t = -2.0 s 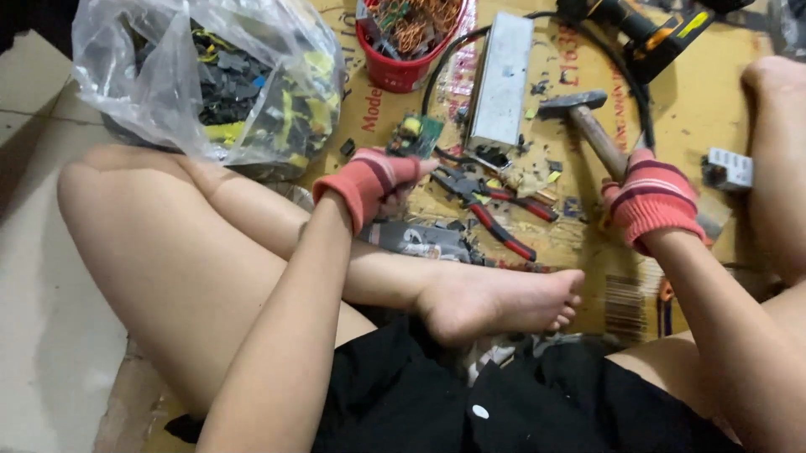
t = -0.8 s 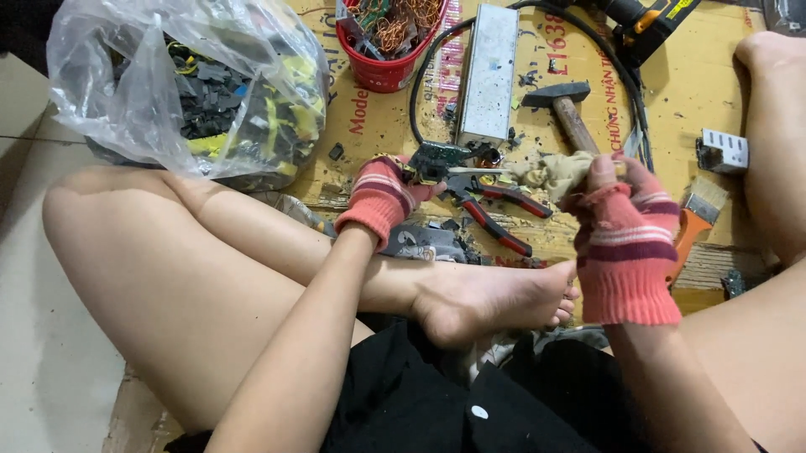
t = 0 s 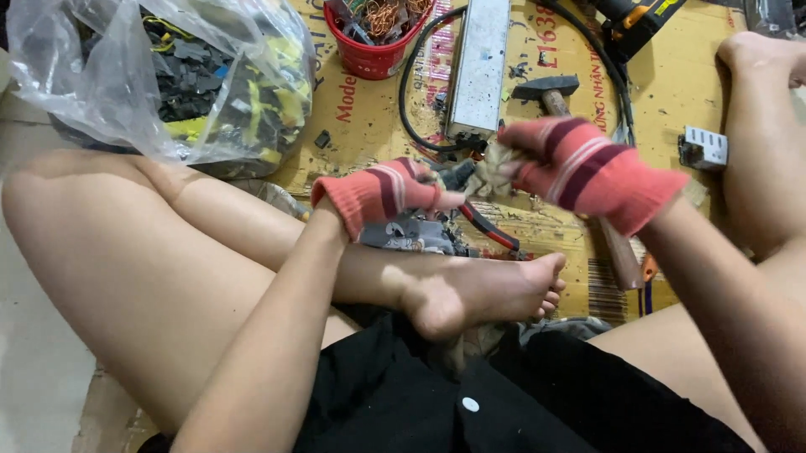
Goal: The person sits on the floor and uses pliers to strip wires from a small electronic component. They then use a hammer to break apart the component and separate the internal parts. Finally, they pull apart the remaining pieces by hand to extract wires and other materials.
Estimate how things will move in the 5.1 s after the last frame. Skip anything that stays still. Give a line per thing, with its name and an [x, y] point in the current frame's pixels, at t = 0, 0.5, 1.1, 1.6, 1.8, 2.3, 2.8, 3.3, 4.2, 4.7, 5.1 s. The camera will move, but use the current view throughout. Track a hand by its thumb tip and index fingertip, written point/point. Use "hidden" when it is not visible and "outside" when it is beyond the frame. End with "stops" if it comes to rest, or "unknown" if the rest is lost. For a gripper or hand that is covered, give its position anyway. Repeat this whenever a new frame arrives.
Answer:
small green circuit board: [451, 176] [457, 182] [457, 158] [439, 188] [439, 168] [417, 168] [408, 168] [405, 170] [394, 148] [392, 156] [398, 156]
screwdriver with cloth-wrapped handle: [497, 170] [498, 166] [483, 177] [479, 172] [471, 165] [491, 208] [479, 209] [467, 218] [490, 199] [459, 222] [446, 221]
left hand: [454, 194]/[443, 181] [472, 146]/[462, 171] [488, 186]/[463, 180] [475, 170]/[475, 141] [472, 201]/[468, 164] [424, 140]/[423, 144] [403, 163]/[404, 134] [419, 186]/[414, 155] [420, 171]/[398, 121] [373, 91]/[390, 122] [363, 102]/[387, 132]
right hand: [512, 170]/[493, 153] [501, 182]/[504, 169] [477, 205]/[479, 186] [475, 181]/[490, 169] [462, 176]/[485, 149] [491, 220]/[501, 193] [473, 218]/[484, 204] [462, 218]/[468, 205] [485, 216]/[492, 199] [460, 235]/[456, 203] [442, 225]/[458, 223]

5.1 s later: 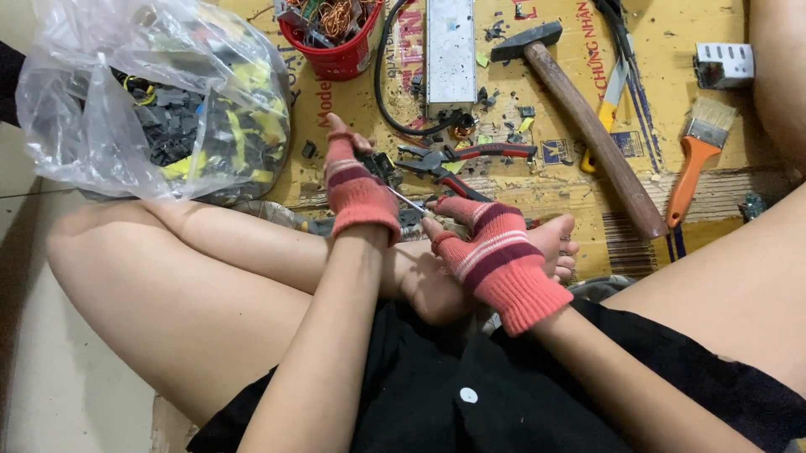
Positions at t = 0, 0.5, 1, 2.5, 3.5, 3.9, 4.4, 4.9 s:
small green circuit board: [377, 167] [367, 174] [370, 174] [379, 167] [415, 158] [390, 165] [383, 156] [381, 154]
screwdriver with cloth-wrapped handle: [436, 221] [426, 228] [426, 229] [457, 194] [456, 222] [462, 242] [435, 164] [406, 125]
left hand: [328, 126]/[360, 147] [310, 134]/[340, 159] [301, 142]/[346, 174] [328, 115]/[373, 123] [403, 129]/[402, 134] [388, 160]/[397, 167] [385, 175]/[371, 165] [385, 193]/[374, 184]
right hand: [426, 229]/[450, 221] [428, 237]/[422, 222] [428, 250]/[425, 228] [499, 190]/[467, 178] [444, 238]/[452, 201] [460, 256]/[458, 234] [441, 178]/[429, 149] [403, 124]/[399, 120]

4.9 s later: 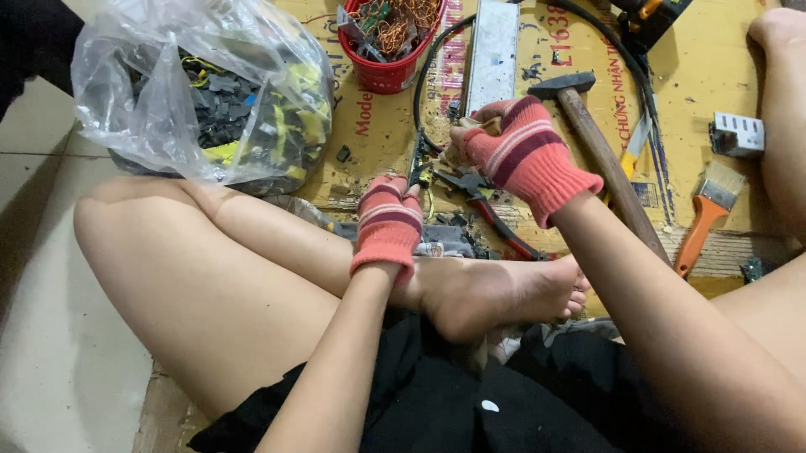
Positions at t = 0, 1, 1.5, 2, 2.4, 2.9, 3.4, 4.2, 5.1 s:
small green circuit board: [417, 166] [437, 163] [432, 157] [511, 153] [529, 108] [431, 112] [490, 109] [506, 140] [551, 145]
screwdriver with cloth-wrapped handle: [463, 141] [473, 136] [463, 158] [559, 154] [617, 82] [480, 199] [554, 164] [582, 114] [544, 98]
left hand: [415, 204]/[403, 194] [438, 195]/[430, 194] [444, 189]/[439, 186] [490, 144]/[488, 141] [485, 108]/[490, 102] [402, 123]/[400, 124] [458, 113]/[457, 116] [487, 139]/[482, 136] [540, 122]/[540, 58]
right hand: [464, 140]/[455, 136] [470, 145]/[472, 127] [460, 151]/[473, 147] [566, 123]/[579, 125] [623, 84]/[622, 76] [484, 209]/[490, 196] [560, 177]/[549, 160] [567, 108]/[578, 115] [543, 54]/[552, 92]

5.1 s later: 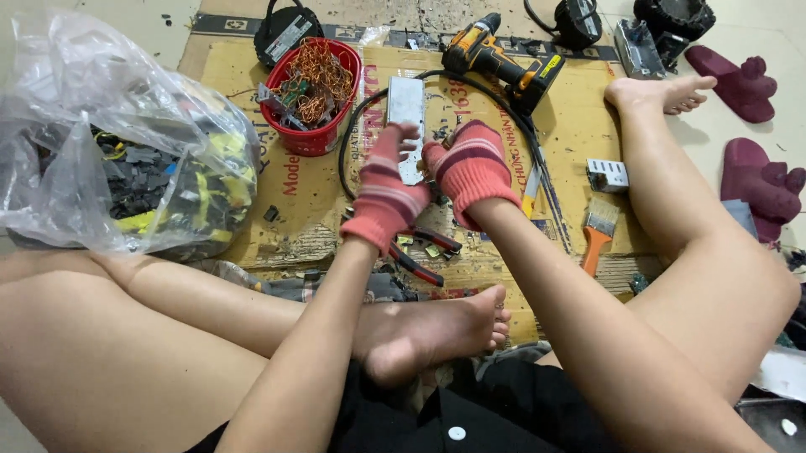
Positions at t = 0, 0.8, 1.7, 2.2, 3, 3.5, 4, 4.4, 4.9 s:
hammer with wooden handle: [504, 211] [504, 211] [551, 215] [522, 217] [532, 213] [541, 155] [523, 255] [528, 246] [551, 202]
screwdriver with cloth-wrapped handle: [429, 157] [426, 156] [408, 159] [417, 160] [415, 159] [422, 169] [423, 176] [416, 176] [427, 175]
left hand: [429, 178]/[419, 124] [461, 152]/[451, 156] [449, 151]/[436, 162] [442, 153]/[434, 168] [443, 155]/[434, 168] [443, 169]/[440, 183] [435, 178]/[430, 183] [433, 180]/[423, 190] [422, 216]/[401, 175]
right hand: [422, 121]/[435, 152] [503, 157]/[506, 204] [521, 173]/[521, 149] [510, 177]/[517, 143] [510, 159]/[519, 159] [474, 202]/[472, 219] [482, 212]/[476, 230] [508, 227]/[490, 179] [510, 200]/[506, 153]

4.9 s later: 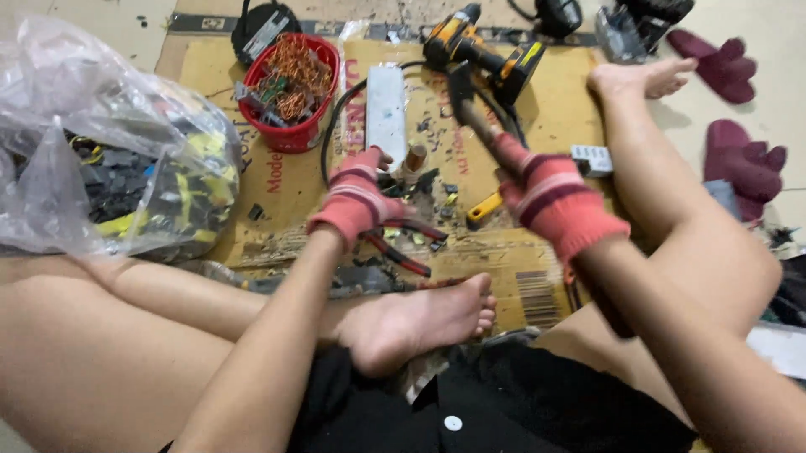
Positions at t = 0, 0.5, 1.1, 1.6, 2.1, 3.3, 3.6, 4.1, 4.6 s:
small green circuit board: [422, 186] [414, 204] [417, 204] hidden hidden [399, 209] [396, 174] [386, 217] [384, 215]
hammer with wooden handle: [535, 191] [483, 215] [487, 227] stops
screwdriver with cloth-wrapped handle: [412, 164] [429, 247] [430, 226] [417, 198] [390, 205] [452, 233] [463, 234] stops
left hand: [408, 206]/[387, 165] [387, 221]/[390, 197] [403, 205]/[403, 205] [411, 181]/[405, 188] [397, 155]/[390, 173] [402, 189]/[401, 193] [386, 188]/[386, 184] [377, 167]/[363, 205] [353, 181]/[375, 213]
right hand: [494, 189]/[490, 142] [432, 214]/[453, 226] [425, 224]/[427, 234] [414, 208]/[419, 215] [392, 213]/[401, 226] [438, 230]/[448, 217] [414, 207]/[415, 208] [378, 221]/[386, 215] [385, 212]/[392, 214]

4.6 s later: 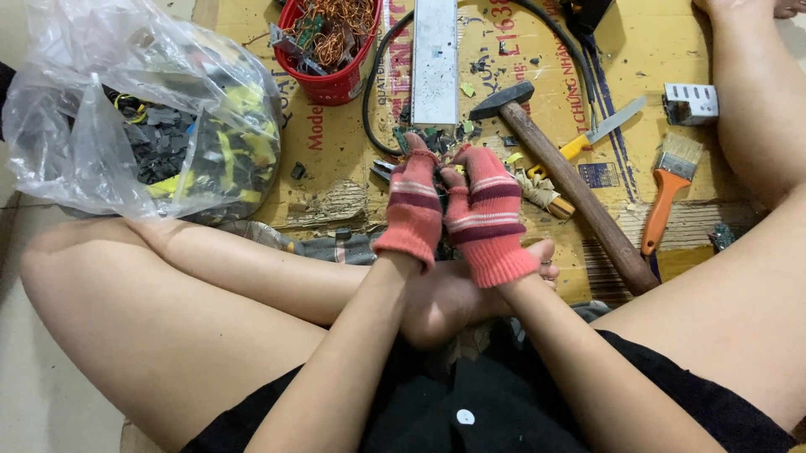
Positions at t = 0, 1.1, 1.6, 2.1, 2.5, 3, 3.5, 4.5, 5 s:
small green circuit board: [441, 170] [420, 171] [364, 140] [395, 143] [353, 182] [372, 148] [395, 151] [400, 151] [423, 160]
left hand: [407, 134]/[433, 167] [384, 125]/[414, 144] [369, 131]/[396, 153] [403, 140]/[409, 147] [337, 125]/[371, 142] [357, 155]/[387, 180] [395, 143]/[404, 137] [411, 150]/[411, 154] [444, 153]/[428, 153]
right hand: [443, 167]/[452, 167] [419, 174]/[436, 167] [453, 157]/[446, 168] [436, 156]/[435, 168] [558, 120]/[563, 127] [399, 187]/[412, 150] [419, 175]/[423, 169] [414, 187]/[426, 178] [443, 183]/[447, 187]

